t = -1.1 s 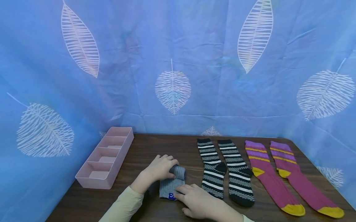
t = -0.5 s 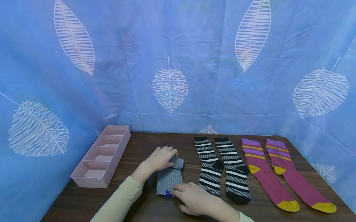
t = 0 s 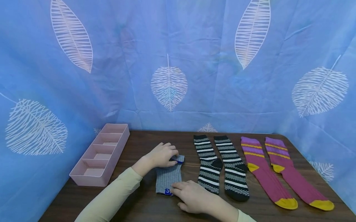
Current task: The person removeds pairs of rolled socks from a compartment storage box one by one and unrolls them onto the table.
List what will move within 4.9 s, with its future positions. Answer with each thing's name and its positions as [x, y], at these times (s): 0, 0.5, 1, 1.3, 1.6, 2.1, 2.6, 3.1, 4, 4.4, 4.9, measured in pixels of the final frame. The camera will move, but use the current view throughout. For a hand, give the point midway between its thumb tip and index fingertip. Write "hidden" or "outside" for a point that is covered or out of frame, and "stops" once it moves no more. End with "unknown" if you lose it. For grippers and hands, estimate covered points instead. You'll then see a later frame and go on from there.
gray sock with blue label: [169, 175] [169, 173] [170, 169] [170, 169] [170, 168] [171, 167] [171, 166] [170, 166] [163, 160] [165, 161] [174, 162]
left hand: [181, 160] [181, 156] [184, 148] [184, 144] [185, 146] [178, 148] [168, 149] [160, 154] unknown
right hand: [178, 199] [178, 198] [178, 198] [178, 198] [178, 198] [179, 193] [182, 185] [185, 178] [180, 154] [179, 152] [182, 150]

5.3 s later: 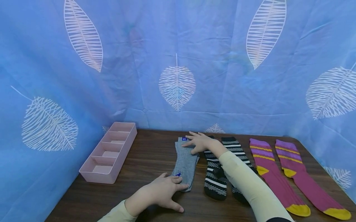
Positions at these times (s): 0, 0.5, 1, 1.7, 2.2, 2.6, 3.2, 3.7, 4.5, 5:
gray sock with blue label: [186, 163] [188, 163] [188, 163] [187, 163] [188, 163] [191, 162] [191, 162] [192, 162] [192, 163] [187, 156]
right hand: [191, 149] [192, 148] [193, 147] [193, 145] [193, 143] [195, 143] [196, 144] [196, 144] [195, 143] [192, 138]

